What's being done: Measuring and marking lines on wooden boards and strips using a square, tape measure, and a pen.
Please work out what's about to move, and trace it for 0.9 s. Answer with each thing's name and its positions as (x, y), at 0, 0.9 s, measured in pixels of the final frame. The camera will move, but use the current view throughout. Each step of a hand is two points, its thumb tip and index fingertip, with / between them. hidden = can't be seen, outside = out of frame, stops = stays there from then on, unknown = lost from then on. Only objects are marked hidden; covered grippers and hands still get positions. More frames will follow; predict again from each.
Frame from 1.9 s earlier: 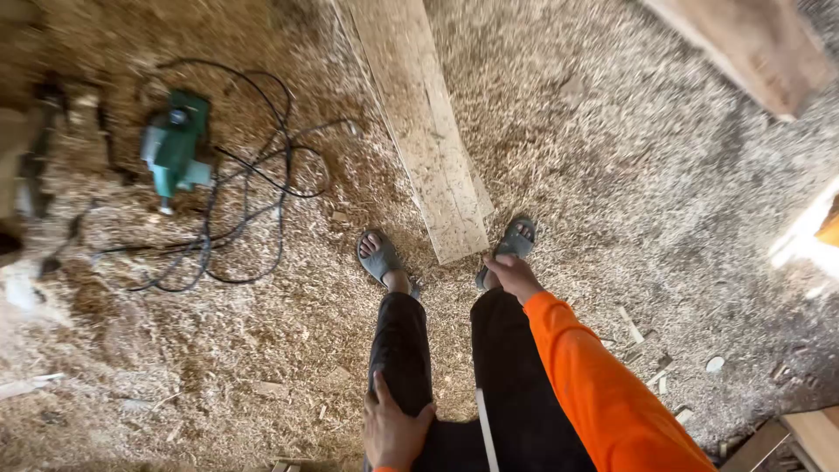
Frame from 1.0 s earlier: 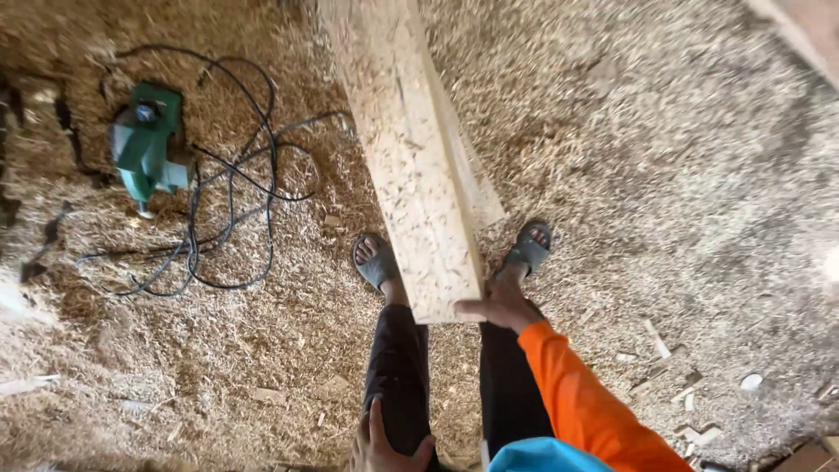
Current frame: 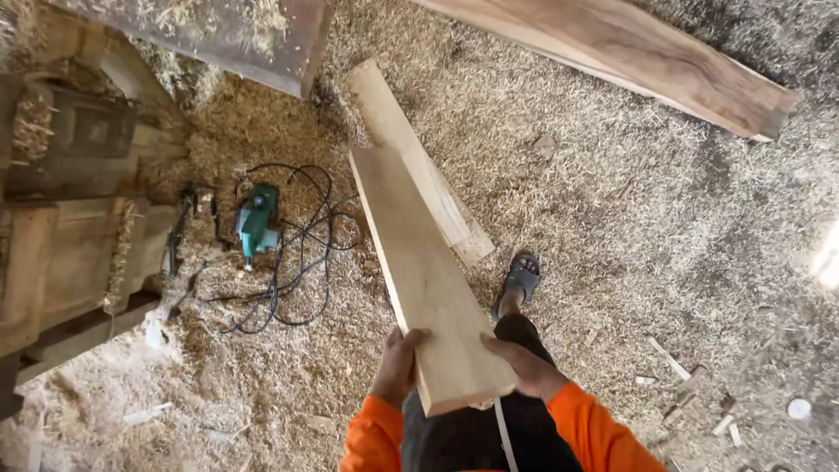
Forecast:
longer pale wooden board: (419, 269) (525, 277)
left hand: (426, 334)/(426, 327) (402, 362)/(390, 353)
right hand: (485, 337)/(467, 349) (560, 364)/(571, 320)

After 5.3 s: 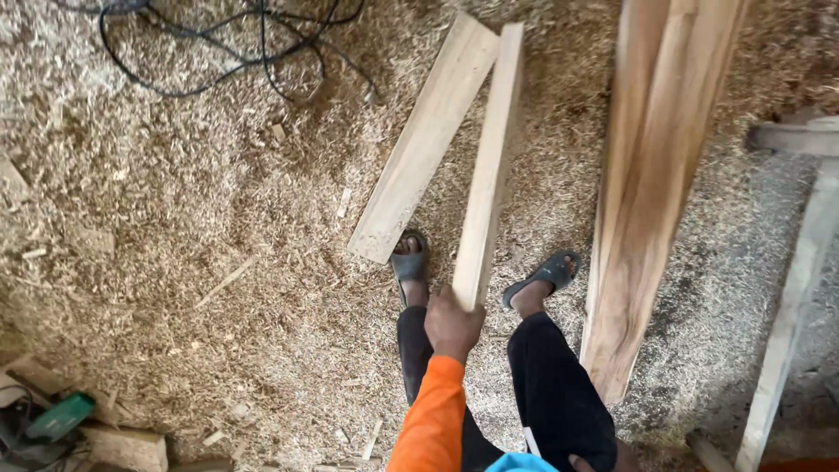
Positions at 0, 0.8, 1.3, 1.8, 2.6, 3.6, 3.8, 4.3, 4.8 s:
shorter pale wooden board: (490, 164) (594, 330) outside outside hidden outside outside hidden hidden
left hand: (477, 306)/(450, 292) (596, 446)/(555, 404) outside outside outside outside outside unknown
right hand: outside/(603, 440) (602, 365)/(599, 341) outside outside outside outside outside outside outside

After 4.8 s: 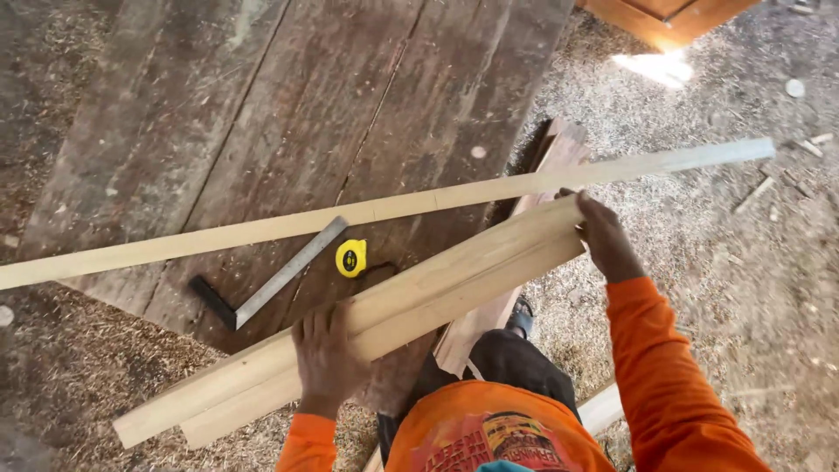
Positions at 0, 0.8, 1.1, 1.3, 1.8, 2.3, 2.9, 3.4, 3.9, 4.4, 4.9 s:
longer pale wooden board: (367, 309) (384, 304) (385, 303) (390, 303) (376, 304) (353, 301) (379, 279) stops
shorter pale wooden board: (387, 333) (406, 341) (410, 337) (414, 330) (397, 331) (368, 326) (425, 302) stops
long thin wooden strip: (387, 208) (387, 208) (387, 208) (387, 208) (344, 190) (393, 189) (396, 216) (338, 274) (336, 301) (346, 294) (260, 355)
yellow tape measure: (350, 258) (354, 247) (389, 116) (396, 95) stops
left hand: (368, 346)/(346, 297) (378, 347)/(361, 302) (392, 351)/(358, 297) (403, 351)/(359, 296) (381, 346)/(349, 295) (371, 343)/(336, 281) (358, 266)/(340, 232) (204, 360)/(182, 341) (166, 399)/(142, 396) (167, 390)/(150, 393) (216, 398)/(192, 385)
right hand: (578, 199)/(567, 192) (367, 260)/(347, 227) (398, 145)/(401, 105) (439, 154)/(452, 122) (463, 179)/(465, 149) (469, 167)/(472, 142) (528, 236)/(540, 180) (563, 226)/(583, 196) (476, 272)/(485, 247) (469, 271)/(477, 248) (444, 291)/(449, 272)

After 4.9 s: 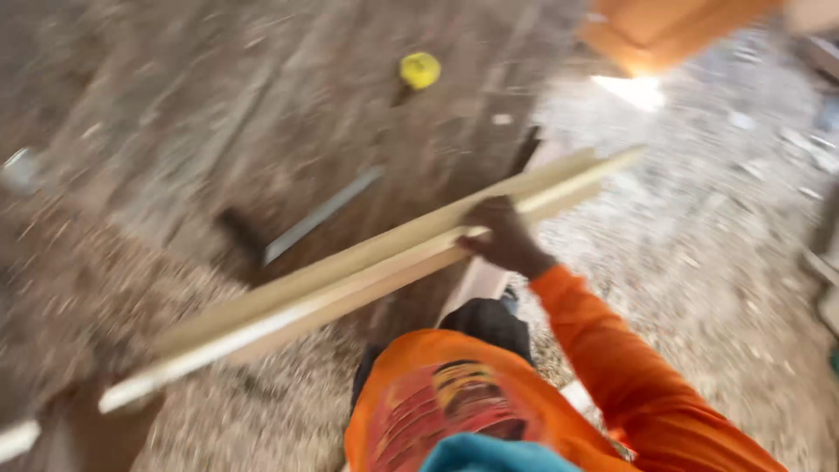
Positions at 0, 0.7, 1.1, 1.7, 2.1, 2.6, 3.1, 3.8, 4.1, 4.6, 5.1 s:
long thin wooden strip: (249, 334) (354, 292) (373, 302) (317, 361) (321, 358) (345, 289) (367, 270) (354, 272) (360, 276) stops
left hand: (243, 345)/(221, 331) (412, 260)/(399, 255) (403, 260)/(390, 256) (430, 249)/(408, 248) (435, 249)/(414, 247) (454, 238)/(434, 237) stops
right hand: (462, 242)/(467, 224) (533, 210)/(538, 188) (600, 171)/(605, 155) (603, 158)/(609, 148) (611, 158)/(616, 146) (630, 178)/(642, 164) (552, 342)/(547, 340) (569, 320)/(561, 315) (563, 313)/(556, 307) (570, 312)/(564, 302) (622, 295)/(624, 303)

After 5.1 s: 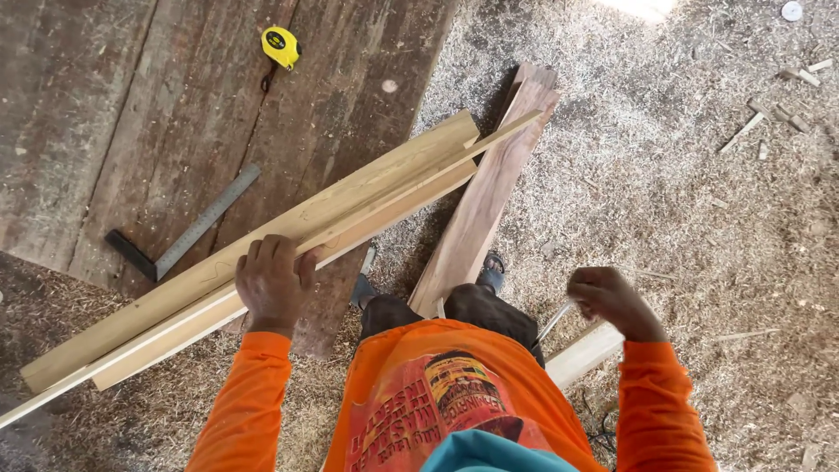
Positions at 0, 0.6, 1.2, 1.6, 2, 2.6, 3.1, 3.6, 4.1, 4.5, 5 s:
long thin wooden strip: (216, 296) (220, 299) (213, 303) (217, 304) (217, 305) (222, 302) (273, 293) (287, 263) (298, 268) stops
pen with black ends: (556, 319) (513, 210) (462, 193) (462, 190) (462, 191) (466, 191) (333, 290) (182, 380) (168, 390) stops
left hand: (319, 247)/(295, 250) (316, 249)/(294, 251) (316, 251)/(293, 254) (319, 249)/(294, 253) (320, 249)/(295, 252) (323, 248)/(298, 250) (350, 270)/(324, 256) (371, 235)/(365, 242) (364, 234)/(358, 244) stops
right hand: (566, 291)/(568, 301) (486, 205)/(484, 209) (434, 195)/(434, 193) (433, 194)/(433, 191) (434, 194)/(436, 192) (440, 193)/(440, 191) (300, 293)/(290, 287) (171, 389)/(168, 375) (163, 387)/(146, 387) stops

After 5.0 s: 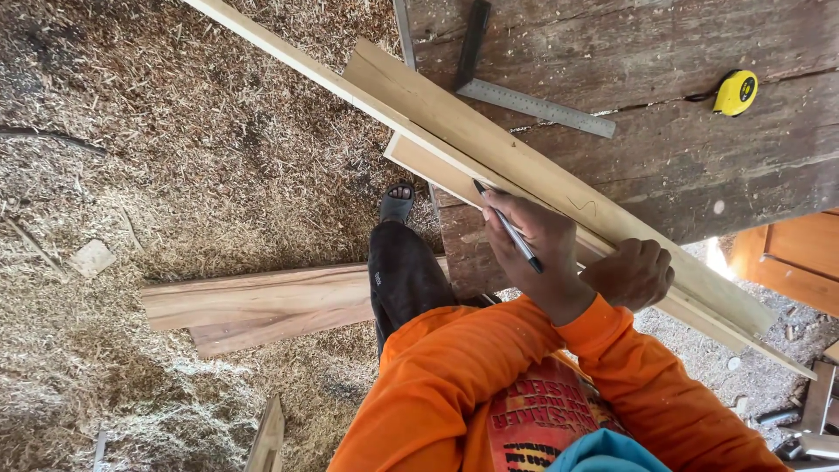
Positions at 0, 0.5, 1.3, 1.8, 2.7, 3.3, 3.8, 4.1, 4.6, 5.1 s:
long thin wooden strip: (422, 136) (412, 139) (457, 116) (505, 97) (522, 26) stops
metal try square with black handle: (518, 102) (518, 102) (518, 102) (518, 102) (494, 79) (685, 219) (670, 246) (659, 240) (683, 246) (686, 244)
pen with black ends: (509, 227) (730, 306) (772, 274) (741, 239) (817, 344) (696, 338) (628, 334) (624, 333) (709, 360) (702, 350)
left hand: (651, 273)/(634, 273) (645, 293)/(636, 286) (607, 143)/(566, 105) (656, 90)/(644, 46) (469, 89)/(477, 56) (679, 275)/(673, 269) (651, 342)/(692, 294) (648, 322)/(676, 289) stops
right hand: (488, 210)/(487, 196) (698, 272)/(697, 254) (732, 263)/(753, 261) (697, 228)/(730, 220) outside/(819, 285) (643, 329)/(635, 315) (625, 312)/(613, 310) (623, 310)/(611, 306) (716, 357)/(704, 340) (698, 340)/(703, 331)

